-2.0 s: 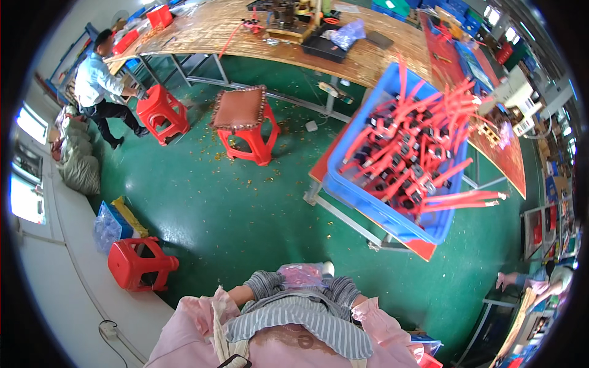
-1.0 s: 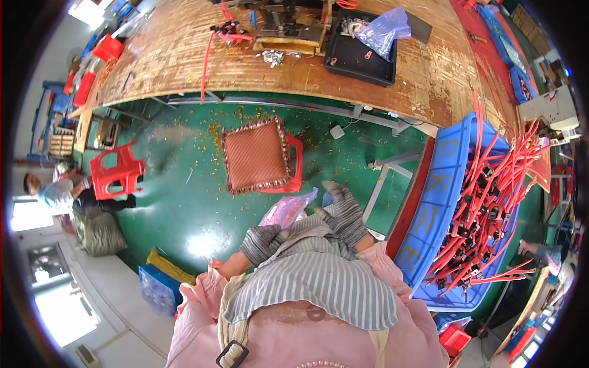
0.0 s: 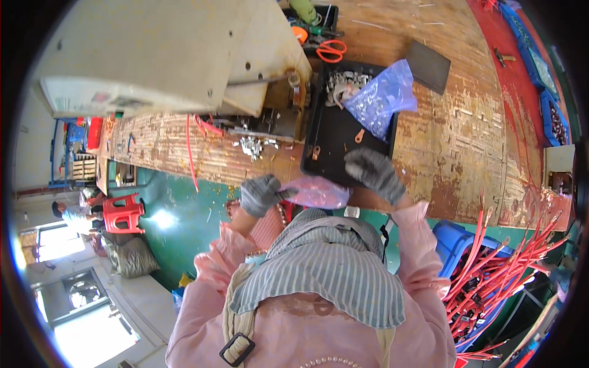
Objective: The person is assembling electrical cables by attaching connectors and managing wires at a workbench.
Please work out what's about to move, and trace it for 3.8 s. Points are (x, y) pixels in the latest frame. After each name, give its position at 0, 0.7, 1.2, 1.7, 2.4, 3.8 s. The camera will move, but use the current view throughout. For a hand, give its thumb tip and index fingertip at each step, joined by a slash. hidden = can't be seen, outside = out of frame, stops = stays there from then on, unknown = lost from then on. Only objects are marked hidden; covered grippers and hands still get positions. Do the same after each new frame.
red-handled scissors: (328, 51) (330, 53) (418, 143) (387, 196) (383, 210) (365, 185)
left hand: (294, 193)/(272, 190) (275, 194)/(269, 187) (303, 186)/(304, 175) (339, 185)/(343, 176) (339, 187)/(341, 182) (340, 171)/(340, 166)
right hand: (347, 165)/(350, 158) (335, 56)/(339, 55) (411, 146)/(409, 129) (386, 200)/(388, 186) (379, 210)/(386, 195) (370, 193)/(373, 174)

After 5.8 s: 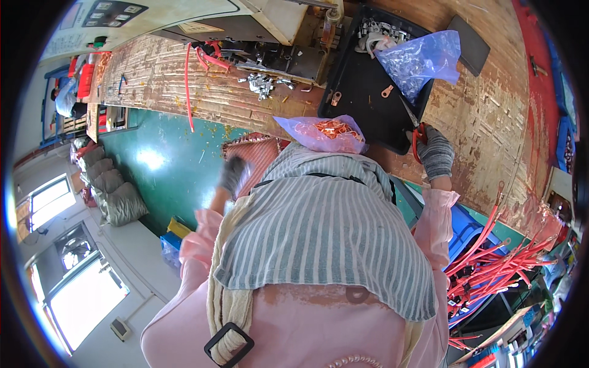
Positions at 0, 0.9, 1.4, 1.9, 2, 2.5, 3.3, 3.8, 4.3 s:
pink plastic bag of copper lugs: (327, 132) (334, 137) (339, 138) (367, 122) (376, 122) (404, 141) (404, 141) (407, 142) (404, 114)
red-handled scissors: (417, 132) (443, 143) stops
left hand: (239, 165)/(237, 161) (327, 154)/(327, 139) (342, 154)/(331, 151) (371, 112)/(377, 117) (371, 110)/(380, 114) (375, 120)/(380, 109) (363, 141)/(364, 141) (368, 148)/(370, 149) (388, 140)/(388, 142)
right hand: (412, 135)/(424, 129) (377, 149)/(380, 144) (376, 150)/(379, 142) (394, 131)/(376, 126) (405, 126)/(389, 121) (429, 152)/(433, 146) (426, 150)/(426, 145) (431, 145)/(432, 138) (430, 103)/(431, 98)

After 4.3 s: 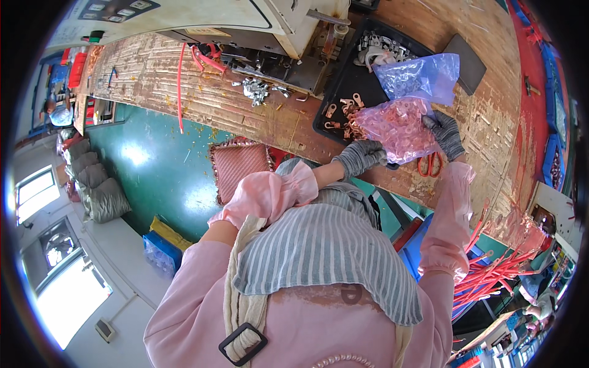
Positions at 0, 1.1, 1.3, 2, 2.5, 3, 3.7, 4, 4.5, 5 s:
pink plastic bag of copper lugs: (398, 129) (418, 128) stops
coiled red cable assembly: (208, 55) (208, 55) (208, 55) (208, 55) (208, 55) (208, 55) (202, 35) (194, 41) stops
left hand: (380, 154)/(379, 155) (266, 130)/(266, 126) (236, 114)/(236, 110) (214, 91)/(210, 87) (234, 102)/(232, 98) (202, 105)/(202, 95) (192, 42)/(194, 33) (161, 51)/(166, 45) (186, 47)/(184, 29) (195, 52)/(186, 39)
right hand: (424, 119)/(425, 114) (348, 120)/(349, 113) (332, 123)/(336, 117) (335, 110)/(338, 111) (360, 115)/(366, 112) (383, 115)/(388, 111) (384, 124)/(386, 128) (392, 128)/(395, 129) (378, 126)/(381, 121) (378, 124)/(384, 118)

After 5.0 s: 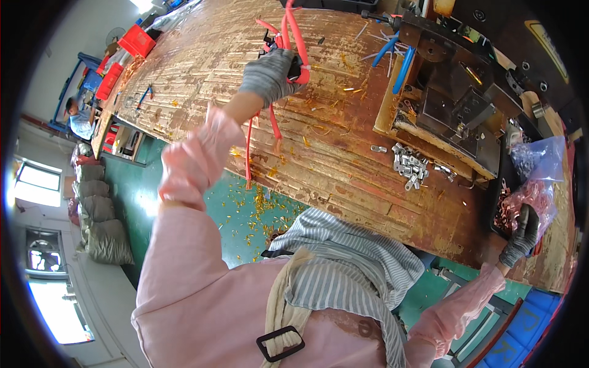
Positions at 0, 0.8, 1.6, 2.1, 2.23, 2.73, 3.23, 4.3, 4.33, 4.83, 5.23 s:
coiled red cable assembly: (291, 70) (325, 135) (327, 144) (328, 142) (325, 142) (321, 140) (316, 130) (321, 134) stops
silver cable lug: hidden hidden hidden hidden hidden hidden (420, 187) (412, 199) stops
left hand: (300, 84)/(290, 59) (338, 148)/(309, 128) (358, 222)/(370, 208) (364, 215)/(372, 203) (363, 214)/(372, 203) (372, 203)/(384, 191) (375, 178)/(382, 168) (392, 197)/(398, 186) (392, 198)/(398, 187) (395, 200)/(404, 188) (394, 202)/(407, 188)
right hand: (523, 214)/(526, 206) (375, 209)/(348, 218) (371, 219)/(378, 229) (378, 222)/(385, 202) (378, 222)/(381, 208) (414, 189)/(422, 181) (417, 194)/(424, 190) (421, 208)/(414, 196) stops

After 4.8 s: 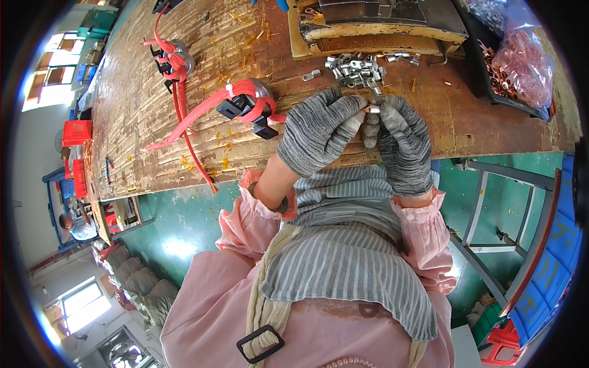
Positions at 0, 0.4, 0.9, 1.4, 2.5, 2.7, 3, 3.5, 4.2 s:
coiled red cable assembly: (248, 100) (249, 100) (254, 94) (260, 96) outside outside outside (206, 5) (199, 10)
silver cable lug: (375, 109) (376, 111) (362, 114) (355, 119) outside outside outside (370, 1) (359, 10)
left hand: (357, 120)/(360, 101) (358, 123)/(364, 100) (281, 120)/(263, 102) (259, 115)/(250, 100) (229, 8)/(218, 5) (227, 9)/(217, 6) (226, 9)/(214, 7) (229, 10)/(214, 5) (222, 21)/(206, 10)
right hand: (389, 110)/(375, 105) (389, 109)/(377, 107) (375, 114)/(371, 108) (365, 119)/(362, 113) outside outside outside outside (481, 20)/(481, 16)

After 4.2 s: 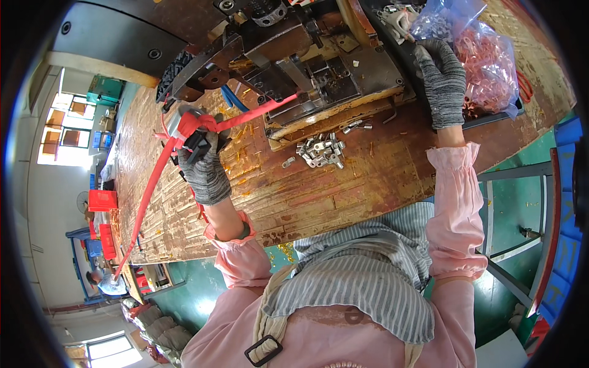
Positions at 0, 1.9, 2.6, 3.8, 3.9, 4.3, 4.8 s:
coiled red cable assembly: (190, 128) (201, 197) (202, 196) (204, 199) (205, 198) (203, 197) (195, 194)
copper cable lug: hidden hidden hidden (362, 180) (362, 178) (358, 176) (332, 114)
left hand: (209, 136)/(196, 125) (324, 211)/(319, 194) (356, 185)/(356, 174) (344, 182)/(347, 173) (343, 182)/(346, 170) (331, 185)/(328, 169) (266, 140)/(273, 123)
right hand: (419, 50)/(419, 45) (358, 206)/(365, 217) (454, 105)/(453, 97) (378, 179)/(371, 165) (378, 179)/(371, 165) (369, 179)/(363, 166) (351, 114)/(341, 103)

